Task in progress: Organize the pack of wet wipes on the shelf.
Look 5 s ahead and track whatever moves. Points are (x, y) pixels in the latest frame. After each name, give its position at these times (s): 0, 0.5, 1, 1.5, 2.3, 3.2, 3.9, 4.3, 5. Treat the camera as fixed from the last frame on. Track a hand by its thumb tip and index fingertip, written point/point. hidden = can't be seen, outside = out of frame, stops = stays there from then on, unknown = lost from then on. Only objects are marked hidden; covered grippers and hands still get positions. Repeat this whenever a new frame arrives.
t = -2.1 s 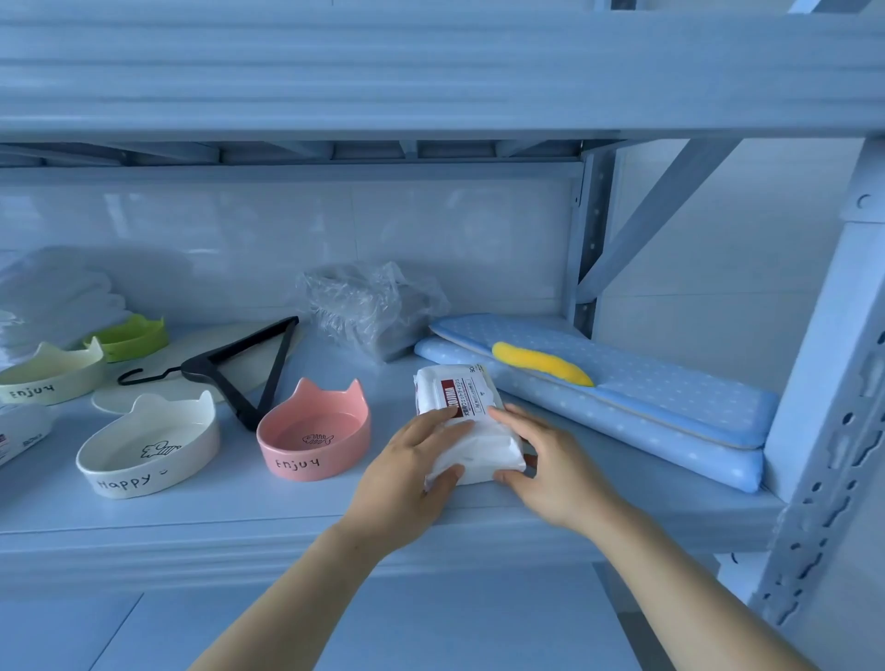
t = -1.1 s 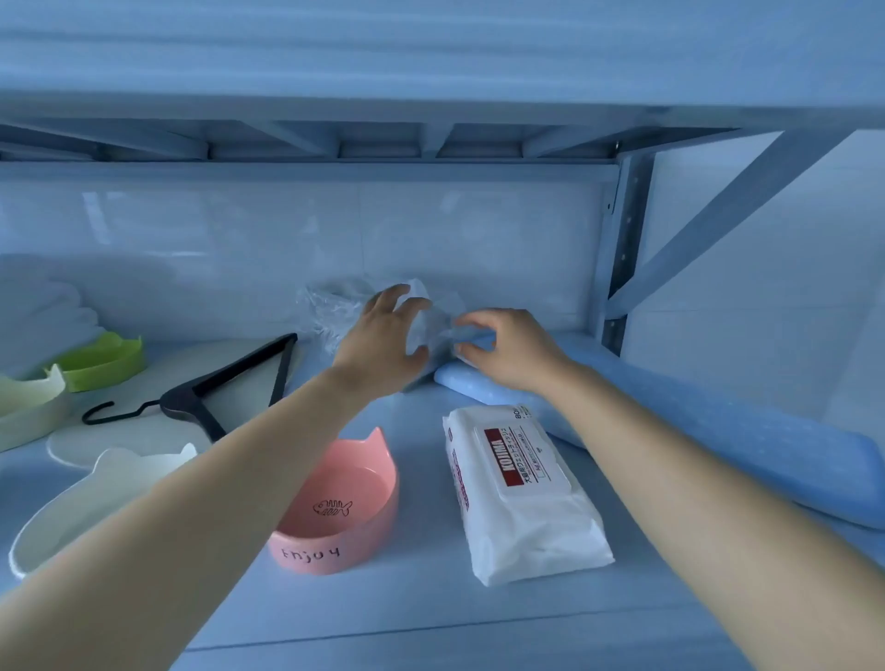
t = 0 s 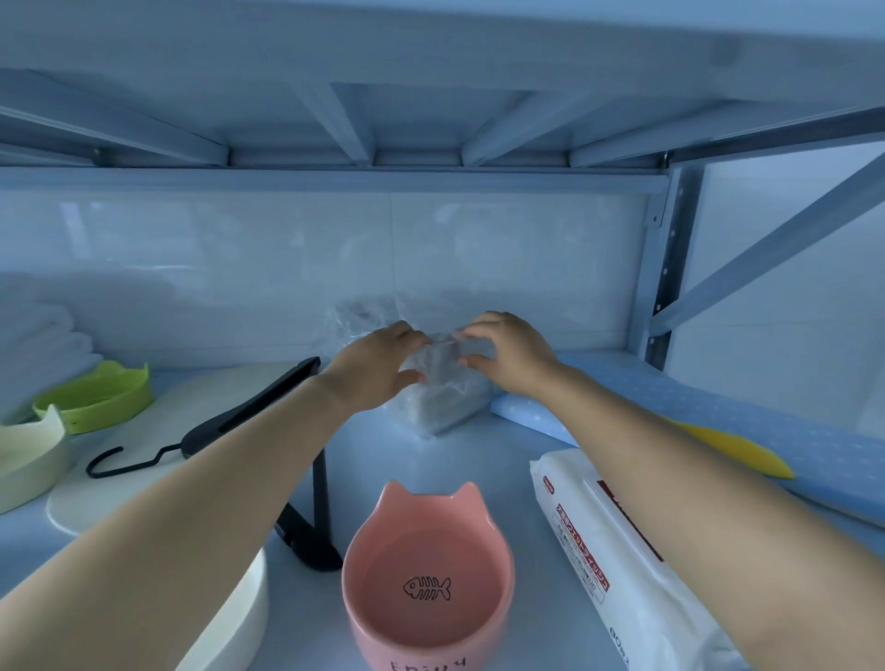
clear plastic bag with contents: (426, 367) (424, 369) (417, 367) (408, 366) stops
folded blue dotted mat with yellow handle: (747, 429) (747, 429) (747, 429) (747, 429) (723, 437) (751, 472) (789, 520) (861, 585) outside
left hand: (425, 372)/(427, 342) (422, 379)/(413, 345) (381, 375)/(392, 335) (513, 354)/(510, 261) (852, 552)/(860, 496) (862, 561)/(817, 547) outside/(875, 618) outside outside
right hand: (459, 357)/(456, 334) (433, 364)/(433, 341) (408, 369)/(409, 344) (618, 371)/(609, 326) outside outside outside outside outside

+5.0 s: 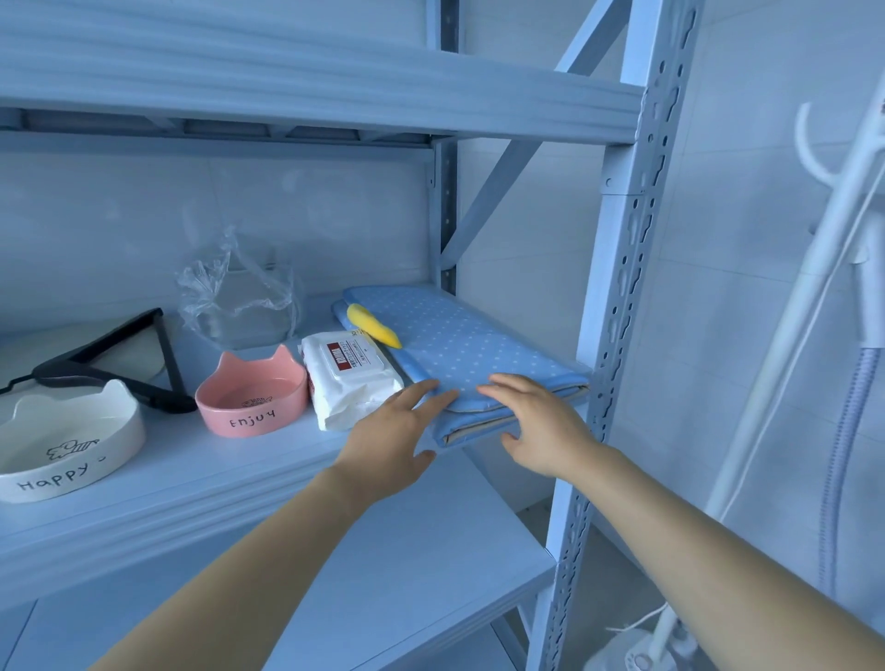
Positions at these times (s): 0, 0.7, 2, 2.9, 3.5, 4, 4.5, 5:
white wet wipes pack with red label: (348, 376) (348, 376) (348, 376) (348, 376) (344, 366) (345, 327) (331, 318) (318, 312)
clear plastic bag with contents: (241, 295) (241, 295) (241, 295) (241, 295) (241, 295) (241, 295) (236, 289) (206, 286)
folded blue dotted mat with yellow handle: (454, 349) (470, 355) (480, 344) (492, 346) stops
left hand: (436, 443)/(455, 382) (478, 467)/(477, 391) (512, 430)/(490, 371) (331, 430)/(329, 381) (342, 393)/(339, 374) (345, 345)/(341, 328) (292, 316)/(304, 299) (254, 313)/(261, 297)
right hand: (502, 428)/(477, 383) (513, 445)/(506, 390) (537, 416)/(525, 378) (366, 419)/(353, 377) (346, 394)/(337, 367) (365, 331)/(350, 334) (360, 311)/(349, 305) (338, 306)/(331, 313)

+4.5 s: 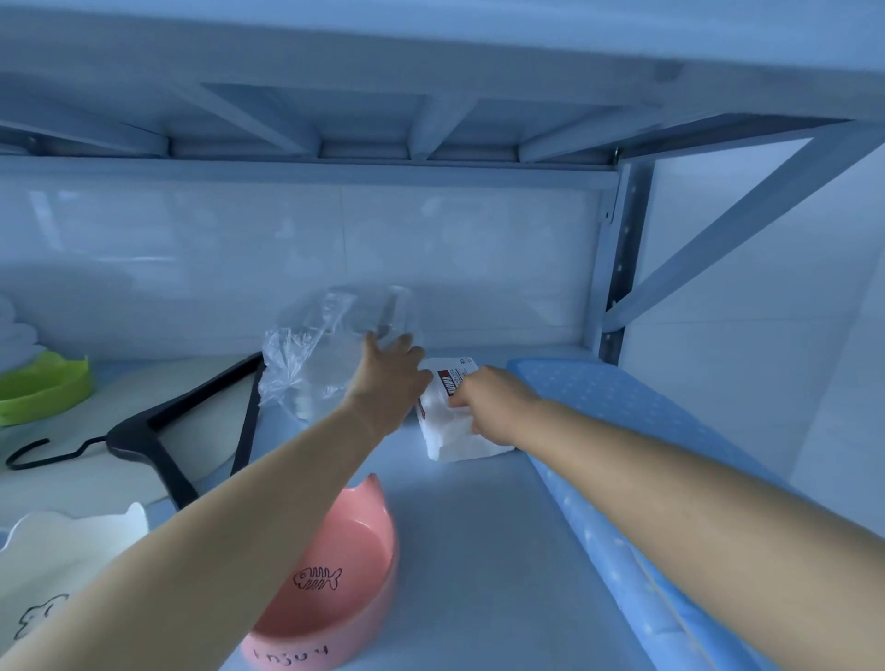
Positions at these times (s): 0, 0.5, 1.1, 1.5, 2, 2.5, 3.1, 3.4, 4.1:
white wet wipes pack with red label: (451, 407) (434, 388) (439, 376) (432, 361) (436, 355) (435, 354) (438, 354) (445, 356) (445, 352)
clear plastic bag with contents: (339, 353) (308, 340) stops
left hand: (400, 401)/(420, 376) (356, 385)/(368, 362) (431, 409)/(428, 368) (426, 387)/(420, 362) (391, 388)/(420, 349) (398, 384)/(427, 356) (390, 388)/(425, 365) (396, 394)/(432, 367) (390, 392)/(429, 358)
right hand: (495, 409)/(480, 406) (463, 391)/(452, 402) (461, 375)/(459, 362) (453, 398)/(450, 351) (444, 390)/(444, 352) (450, 397)/(449, 345) (442, 403)/(454, 355) (441, 401)/(460, 357) (455, 400)/(458, 349)

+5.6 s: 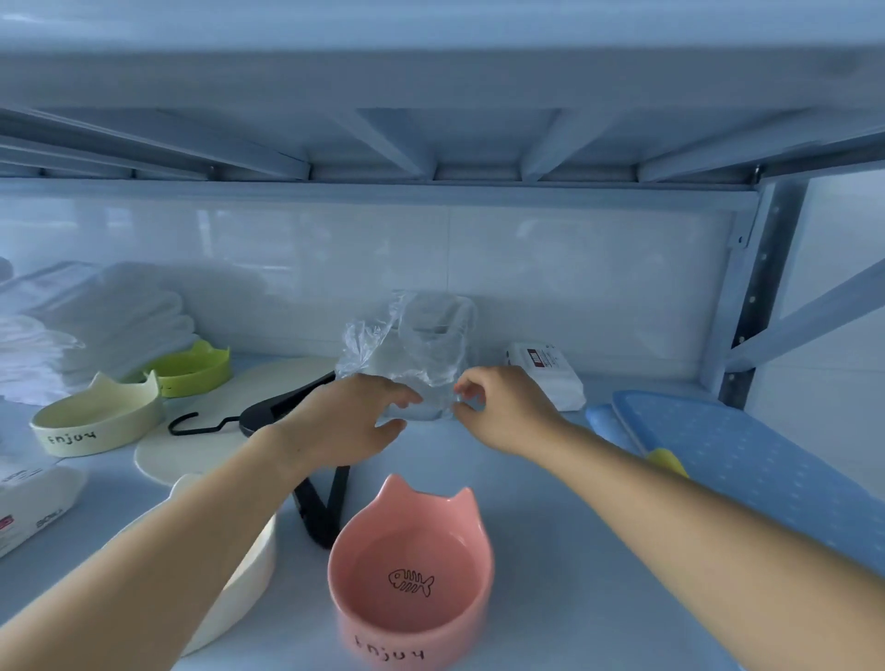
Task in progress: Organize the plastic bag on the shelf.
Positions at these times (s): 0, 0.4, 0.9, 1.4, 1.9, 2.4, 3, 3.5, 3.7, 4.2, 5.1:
white wet wipes pack with red label: (30, 505) (30, 505) (30, 505) outside outside (70, 424) (476, 336) (560, 355) (563, 353) (560, 322) (537, 353)
left hand: (403, 417)/(424, 393) (193, 446)/(229, 419) outside outside outside outside (421, 367)/(449, 293) (534, 367)/(554, 320) (541, 364)/(555, 322) (546, 332)/(558, 295) (511, 379)/(524, 346)
right hand: (453, 400)/(453, 389) (227, 460)/(234, 446) outside outside outside outside (454, 387)/(464, 313) (564, 379)/(564, 331) (568, 376)/(568, 334) (568, 340)/(567, 305) (546, 372)/(540, 343)

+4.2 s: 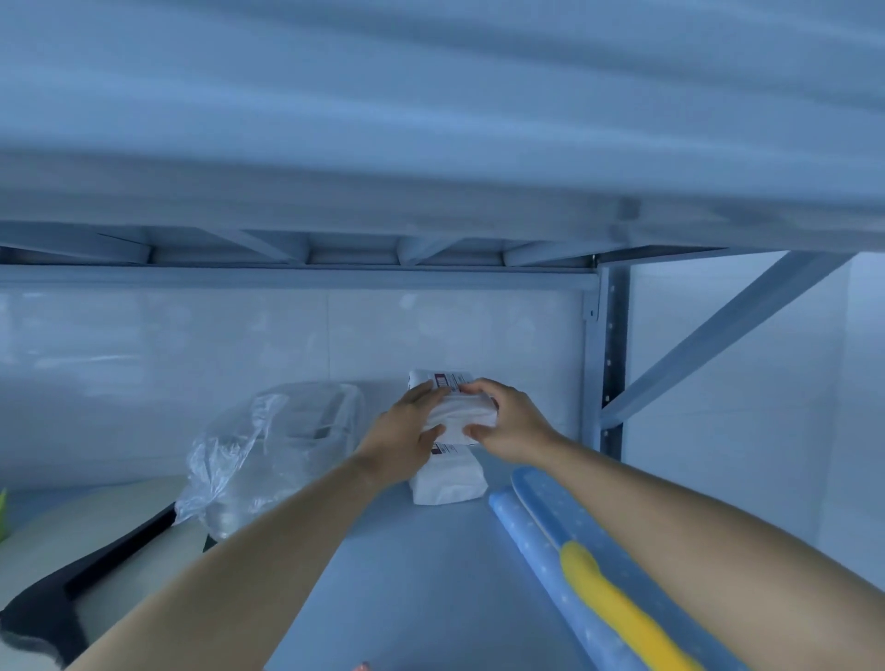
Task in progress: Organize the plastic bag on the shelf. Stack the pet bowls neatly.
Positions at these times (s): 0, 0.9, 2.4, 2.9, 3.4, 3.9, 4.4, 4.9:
white wet wipes pack with red label: (454, 408) (434, 442) (447, 437) stops
clear plastic bag with contents: (277, 457) (277, 457) (301, 470) (295, 467) (330, 466) (349, 459) (343, 454) (343, 454)
left hand: (441, 422)/(449, 381) (409, 476)/(420, 435) (302, 434)/(303, 393) (283, 468)/(287, 444) (303, 475)/(326, 436) (335, 460)/(350, 428) (319, 504)/(335, 437) (239, 610)/(271, 559)
right hand: (464, 428)/(459, 391) (446, 464)/(436, 431) (325, 453)/(320, 416) (290, 468)/(307, 446) (332, 470)/(348, 445) (362, 462)/(368, 440) (368, 464)/(367, 420) (296, 602)/(297, 543)

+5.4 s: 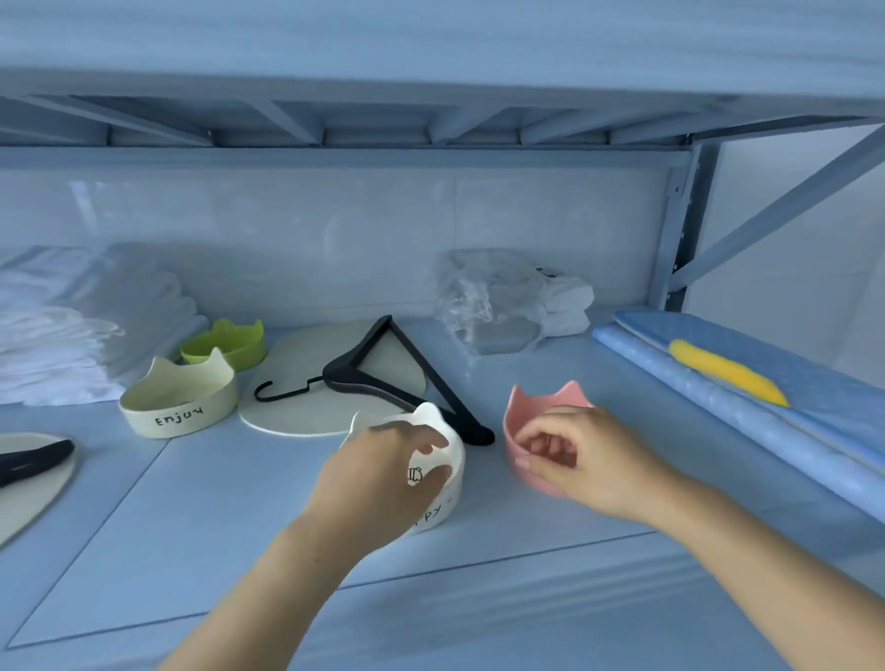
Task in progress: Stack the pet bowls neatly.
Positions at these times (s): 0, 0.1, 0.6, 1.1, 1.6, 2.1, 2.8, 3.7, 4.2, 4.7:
white cat-ear "Happy" pet bowl: (412, 468) (405, 464) (403, 460) (480, 361) (519, 351) (522, 360) (520, 360) (531, 353) (536, 352) (546, 346)
pink cat-ear "Enjoy" pet bowl: (549, 433) (558, 433) (560, 435) (569, 379) (586, 350) (590, 350) (604, 352) (605, 348) (617, 340) (610, 346)
left hand: (448, 457)/(450, 437) (450, 473)/(439, 464) (424, 495)/(434, 479) (502, 390)/(516, 378) (546, 360)/(554, 343) (554, 371)/(554, 361) (540, 415)/(546, 392) (557, 366)/(562, 346) (554, 379)/(551, 363) (442, 346)/(442, 333)
right hand: (517, 462)/(519, 453) (509, 477)/(519, 452) (552, 474)/(539, 458) (577, 403)/(570, 394) (598, 366)/(607, 368) (605, 370)/(588, 368) (593, 377)/(599, 378) (594, 375)/(591, 376) (571, 366)/(564, 346) (468, 357)/(457, 350)

